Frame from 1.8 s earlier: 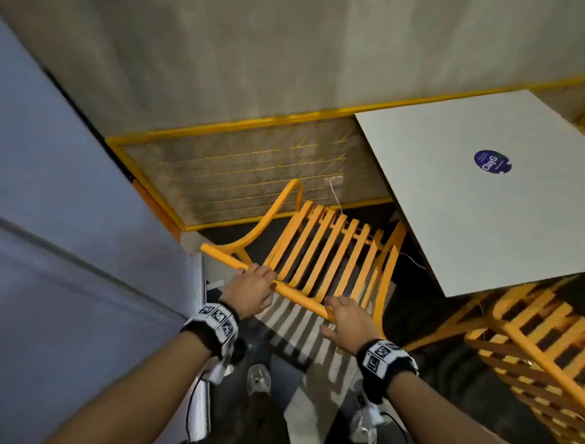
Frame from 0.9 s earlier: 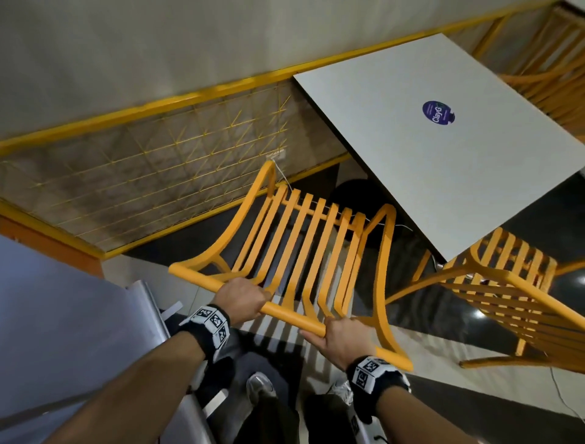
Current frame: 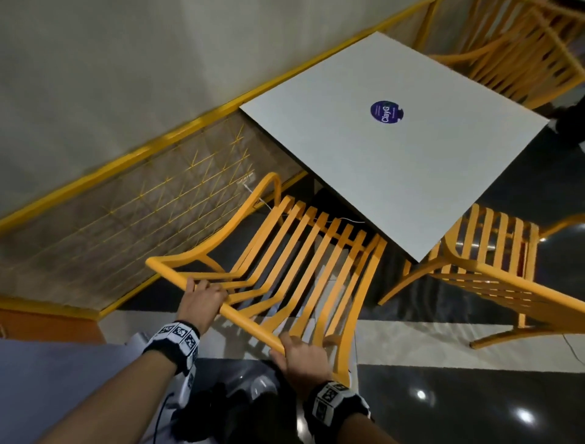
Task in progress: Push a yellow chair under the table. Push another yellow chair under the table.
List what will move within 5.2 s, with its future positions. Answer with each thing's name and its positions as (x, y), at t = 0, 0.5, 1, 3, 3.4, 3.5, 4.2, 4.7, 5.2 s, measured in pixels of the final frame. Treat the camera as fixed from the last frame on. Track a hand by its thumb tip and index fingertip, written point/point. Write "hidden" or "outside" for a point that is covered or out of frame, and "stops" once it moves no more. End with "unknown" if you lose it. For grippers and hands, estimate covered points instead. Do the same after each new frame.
yellow slatted armchair: (274, 275) (274, 258) (268, 238) (294, 261) stops
yellow slatted armchair: (494, 273) (494, 273) (494, 273) (494, 273) (494, 273) (494, 273) (508, 270) (492, 275) (499, 276)
left hand: (213, 304)/(225, 301) (209, 272)/(218, 274) (207, 246)/(216, 243) unknown
right hand: (268, 348)/(281, 333) (251, 309)/(265, 318) (236, 286)/(251, 292) unknown

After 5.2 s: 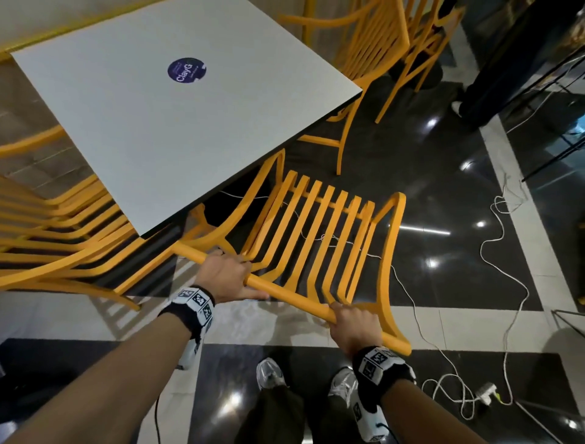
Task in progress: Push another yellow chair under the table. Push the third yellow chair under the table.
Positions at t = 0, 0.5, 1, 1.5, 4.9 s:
yellow slatted armchair: (306, 255) (315, 261) (330, 268) (332, 247) (332, 220)
left hand: (270, 293)/(238, 280) (321, 333)/(282, 316) (407, 346)/(356, 344) (425, 297)/(381, 307) unknown
right hand: (334, 314)/(330, 303) (395, 351)/(390, 339) (458, 319)/(458, 313) (470, 275)/(462, 263) unknown

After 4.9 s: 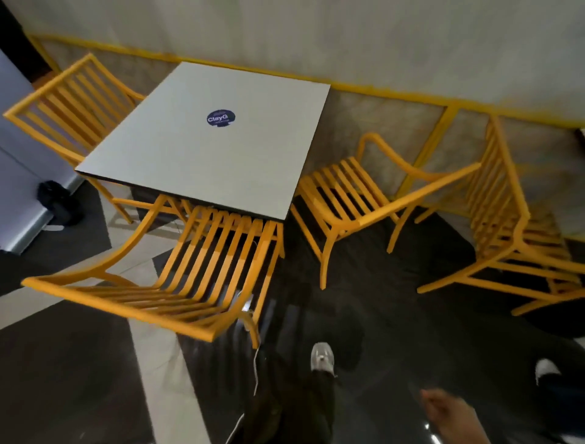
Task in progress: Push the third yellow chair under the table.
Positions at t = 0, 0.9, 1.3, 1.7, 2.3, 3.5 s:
yellow slatted armchair: (366, 197) (375, 189) (380, 185) (380, 188) (388, 182) (392, 172)

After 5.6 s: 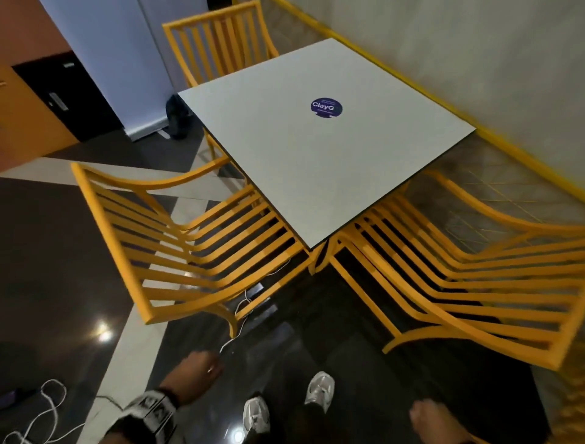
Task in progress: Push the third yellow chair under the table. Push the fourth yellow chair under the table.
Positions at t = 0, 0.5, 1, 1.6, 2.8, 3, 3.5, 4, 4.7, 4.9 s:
yellow slatted armchair: (197, 247) (197, 247) (199, 247) (199, 242) (205, 245) (204, 244) (207, 244) (210, 245) (198, 232) (198, 232)
yellow slatted armchair: (448, 270) (448, 270) (421, 262) (417, 262) (412, 261) (414, 261) (415, 262) (416, 263) (429, 257) (429, 257)

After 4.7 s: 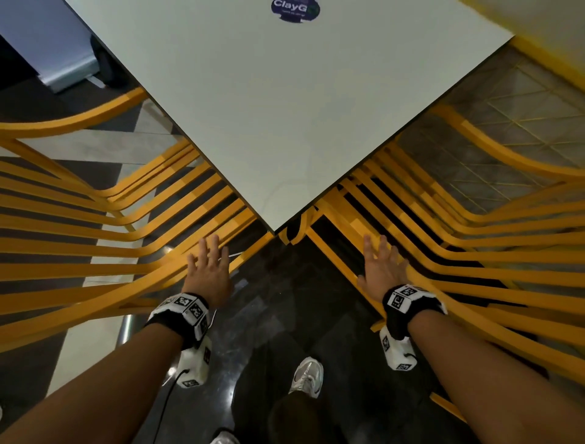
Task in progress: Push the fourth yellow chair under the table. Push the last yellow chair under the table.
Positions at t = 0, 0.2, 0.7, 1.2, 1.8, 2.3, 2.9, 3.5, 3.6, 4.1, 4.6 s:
left hand: (232, 280)/(225, 241) (213, 309)/(215, 288) unknown
right hand: (359, 277)/(369, 235) (349, 295)/(349, 275) unknown

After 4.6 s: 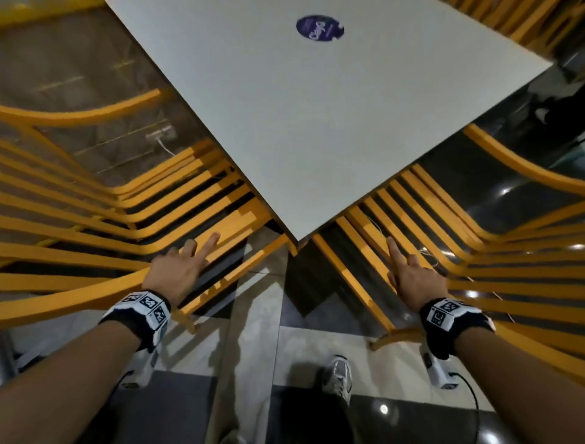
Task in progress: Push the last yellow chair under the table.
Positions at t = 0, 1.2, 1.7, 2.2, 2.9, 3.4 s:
left hand: (202, 262)/(212, 230) (198, 248)/(210, 213) (194, 251)/(207, 216) (193, 251)/(205, 217) (193, 253)/(205, 218) (195, 258)/(205, 217)

